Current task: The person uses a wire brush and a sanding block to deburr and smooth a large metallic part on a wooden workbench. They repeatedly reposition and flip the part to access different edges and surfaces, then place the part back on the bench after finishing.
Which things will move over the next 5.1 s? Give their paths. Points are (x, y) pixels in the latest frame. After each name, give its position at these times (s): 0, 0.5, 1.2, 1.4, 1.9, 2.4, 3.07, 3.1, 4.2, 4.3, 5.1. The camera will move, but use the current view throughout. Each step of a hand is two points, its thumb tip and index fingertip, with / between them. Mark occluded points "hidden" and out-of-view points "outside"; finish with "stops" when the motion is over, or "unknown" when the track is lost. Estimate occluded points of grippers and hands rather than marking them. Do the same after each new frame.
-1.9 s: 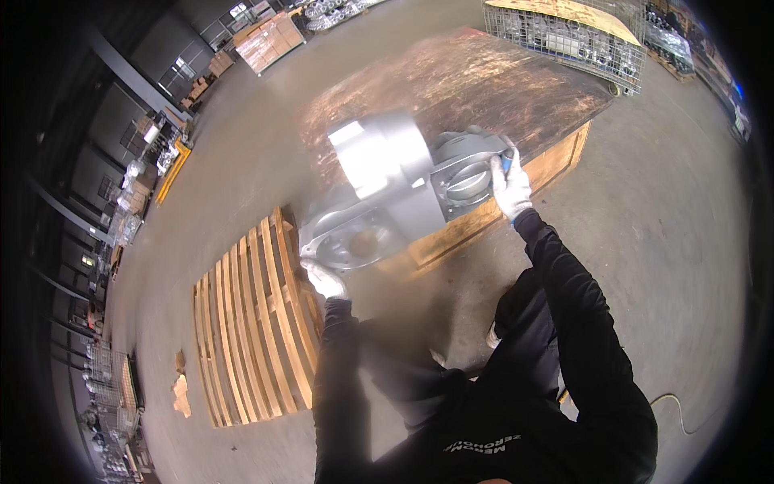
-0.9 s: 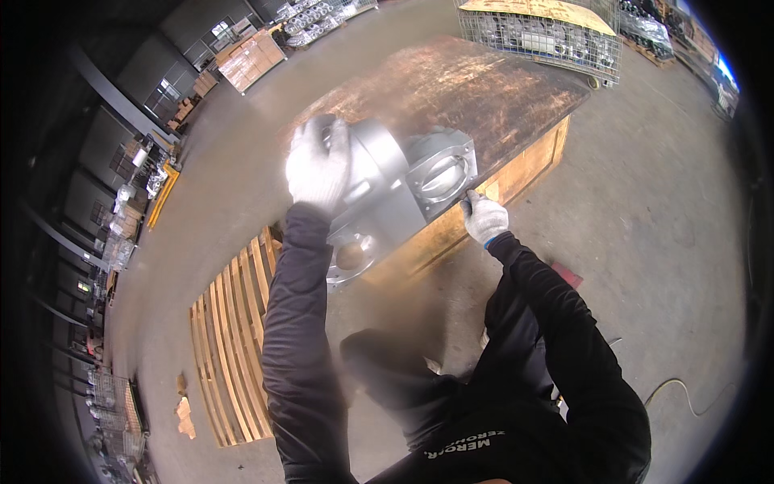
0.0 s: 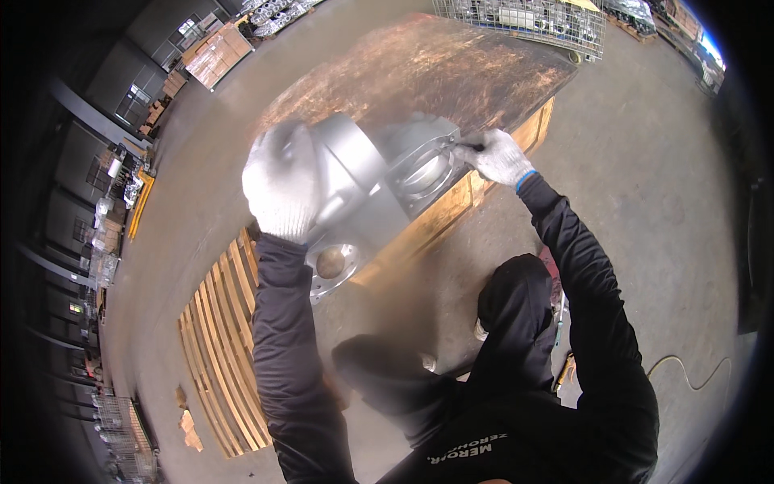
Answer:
large silver metal housing: (363, 201) (370, 196) (337, 197) (334, 202) (339, 202) (338, 201) (335, 205) (334, 204) (333, 207) (324, 209) (334, 207)
blue-handled deburring tool: (469, 146) (460, 196) (458, 224) (448, 226) (446, 233) (439, 209) (437, 198) (418, 196) (326, 161) (333, 189) (428, 185)
left hand: (300, 132)/(297, 126) (304, 133)/(286, 123) (240, 148)/(244, 139) (245, 141)/(243, 143) (241, 141)/(241, 139) (240, 146)/(248, 143) (247, 144)/(249, 142) (247, 144)/(251, 142) (257, 143)/(255, 135) (254, 142)/(255, 136) (243, 153)/(231, 162)
right hand: (454, 153)/(456, 149) (453, 197)/(456, 185) (447, 224)/(449, 214) (447, 236)/(448, 219) (444, 236)/(445, 227) (433, 221)/(430, 207) (420, 205)/(421, 184) (402, 206)/(403, 184) (310, 178)/(322, 164) (319, 197)/(328, 180) (415, 185)/(421, 184)

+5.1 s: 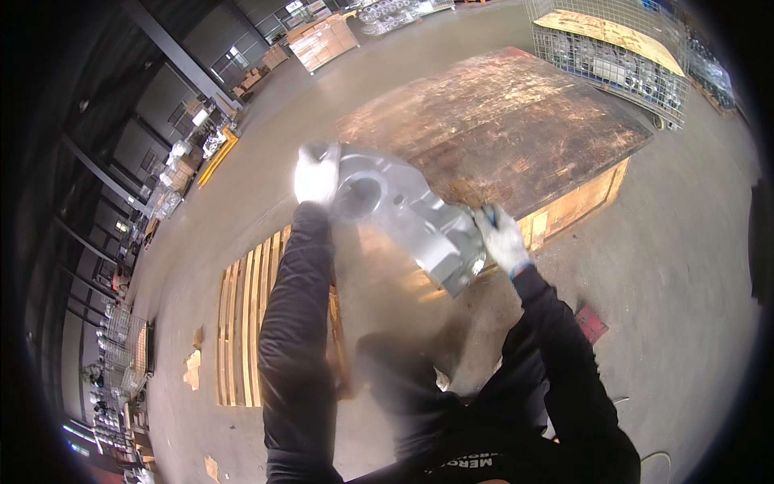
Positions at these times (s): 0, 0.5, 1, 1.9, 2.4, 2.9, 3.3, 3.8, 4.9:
large silver metal housing: (403, 213) (406, 195) stops
blue-handled deburring tool: (490, 217) (431, 300) (443, 260) (434, 264) (433, 300) (477, 252) (461, 236) (440, 245) (459, 232)
left hand: (336, 144)/(323, 149) (370, 123)/(338, 102) (396, 215)/(367, 202) (405, 211)/(362, 204) (404, 220)/(365, 201) (400, 220)/(366, 201) (382, 215)/(358, 189) stops
right hand: (478, 213)/(485, 214) (424, 309)/(430, 292) (447, 274)/(445, 260) (420, 269)/(425, 261) (425, 300)/(428, 293) (475, 258)/(479, 246) (458, 244)/(464, 234) (433, 244)/(447, 254) (445, 232)/(458, 241)

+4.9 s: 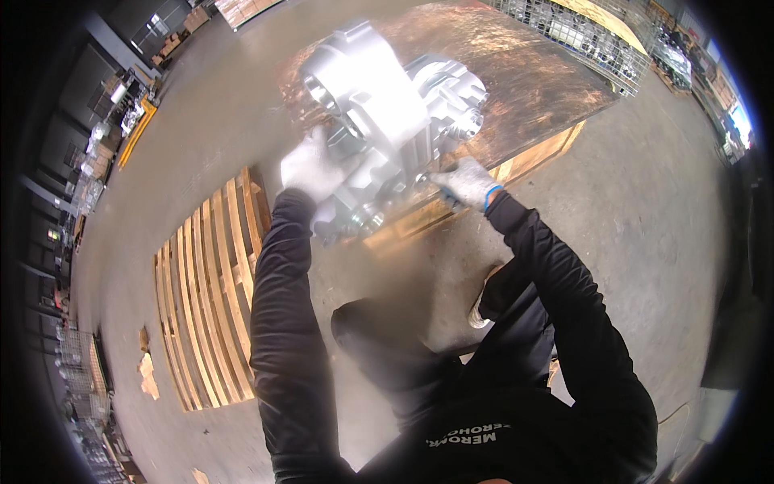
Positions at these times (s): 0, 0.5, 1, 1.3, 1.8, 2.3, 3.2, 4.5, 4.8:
large silver metal housing: (387, 128) (381, 128) (382, 134) (379, 134) (378, 135) (373, 126) (387, 149) (392, 146) (391, 142)
blue-handled deburring tool: (443, 175) (452, 185) (492, 136) (465, 156) (496, 127) (501, 112) (481, 215) (478, 224) (501, 158)
left hand: (362, 157)/(325, 135) (361, 156)/(323, 126) (351, 160)/(317, 134) (353, 159)/(314, 129) (348, 159)/(316, 136) (293, 115)/(267, 101) (347, 55)/(336, 34) (357, 51)/(344, 32) (360, 43)/(347, 30)
right hand: (428, 175)/(439, 185) (444, 183)/(449, 177) (485, 134)/(490, 133) (462, 152)/(469, 160) (484, 130)/(486, 128) (486, 107)/(488, 103) (474, 219)/(480, 199) (467, 223)/(464, 215) (485, 158)/(483, 144)

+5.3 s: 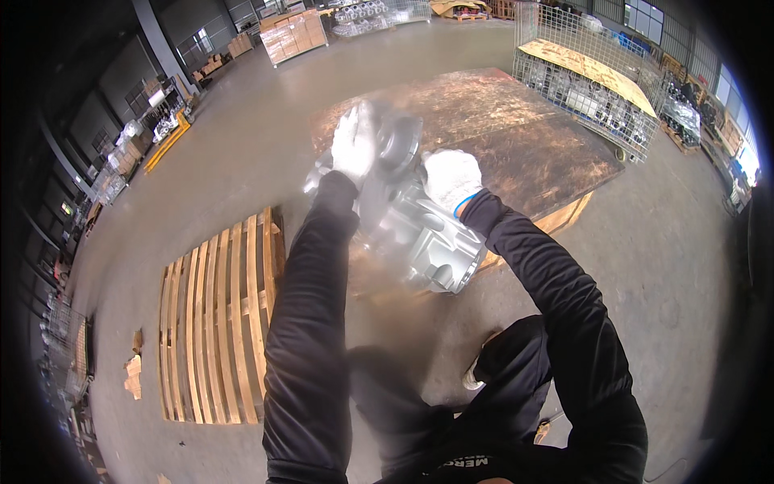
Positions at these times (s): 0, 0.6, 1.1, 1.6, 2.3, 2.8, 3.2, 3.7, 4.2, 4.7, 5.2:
large silver metal housing: (405, 212) (407, 208) (406, 211) (402, 211) (385, 224) (384, 220) (385, 225) (384, 221) (380, 218) (373, 224) (370, 226)
blue-handled deburring tool: (424, 163) (413, 102) (427, 170) (471, 195) (419, 200) (421, 196) (419, 203) (452, 249) (458, 263) (450, 281) (445, 294)
left hand: (365, 109)/(366, 103) (360, 108)/(371, 105) (385, 122)/(376, 107) (385, 125)/(387, 110) (371, 136)/(379, 125) (373, 136)/(381, 125) (378, 138)/(380, 123) (377, 134)/(377, 118) (435, 228)/(442, 219) (438, 233)/(435, 237) (439, 232)/(432, 237)
right hand: (424, 174)/(431, 174) (406, 121)/(424, 112) (419, 173)/(423, 163) (465, 198)/(471, 190) (421, 202)/(410, 186) (419, 199)/(410, 184) (414, 208)/(411, 189) (451, 253)/(442, 229) (472, 269)/(459, 254) (454, 280)/(449, 261) (451, 303)/(448, 292)

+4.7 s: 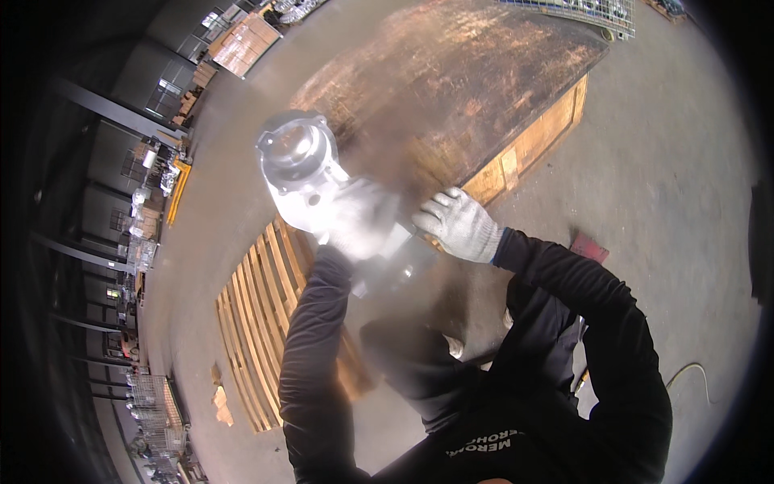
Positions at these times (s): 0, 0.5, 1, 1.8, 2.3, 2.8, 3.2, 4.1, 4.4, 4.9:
large silver metal housing: (339, 206) (340, 211) (352, 230) (354, 224) (350, 231) (353, 234) (357, 213) (397, 158) stops
blue-handled deburring tool: (438, 233) (446, 244) (437, 259) (420, 260) (431, 295) (440, 306) (459, 283) (484, 199) (483, 199) (474, 221)
left hand: (386, 199)/(387, 202) (386, 197)/(385, 203) (388, 249)/(387, 256) (387, 259)/(383, 266) (393, 250)/(390, 258) (396, 250)/(388, 260) (407, 207)/(402, 217) (447, 108)/(433, 130) stops
right hand: (431, 236)/(418, 219) (455, 252)/(449, 241) (433, 263)/(438, 256) (414, 262)/(417, 255) (424, 296)/(429, 294) (424, 314)/(429, 306) (444, 271)/(448, 274) (479, 200)/(483, 190) (476, 199)/(481, 195) (471, 225)/(474, 216)

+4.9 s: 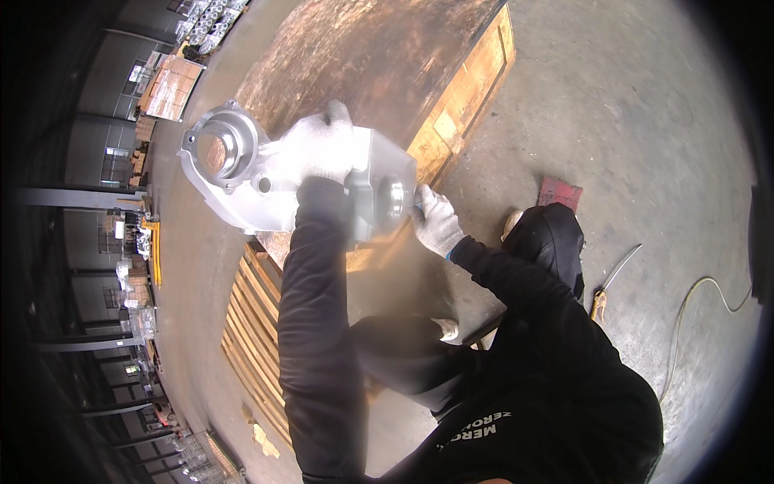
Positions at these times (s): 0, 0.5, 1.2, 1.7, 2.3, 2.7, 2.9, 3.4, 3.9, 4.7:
large silver metal housing: (302, 179) (301, 174) (301, 173) (303, 218) (303, 230) stops
blue-handled deburring tool: (418, 206) (429, 211) (428, 196) (447, 205) (402, 222) (393, 224) (392, 226) (390, 225) (411, 245) (435, 274)
left hand: (340, 101)/(332, 129) (337, 100)/(331, 124) (339, 105)/(333, 129) (357, 185)/(350, 195) (359, 234)/(354, 244) (357, 240)/(354, 245) (357, 240)/(353, 245) (358, 232)/(356, 241) (362, 227)/(358, 240) (368, 224)/(357, 238)
right hand: (417, 210)/(417, 200) (428, 221)/(433, 207) (434, 206)/(436, 197) (435, 211)/(444, 201) (397, 229)/(394, 220) (387, 227)/(387, 219) (387, 227)/(385, 220) (389, 225)/(383, 221) (405, 256)/(401, 237) (427, 278)/(429, 260)

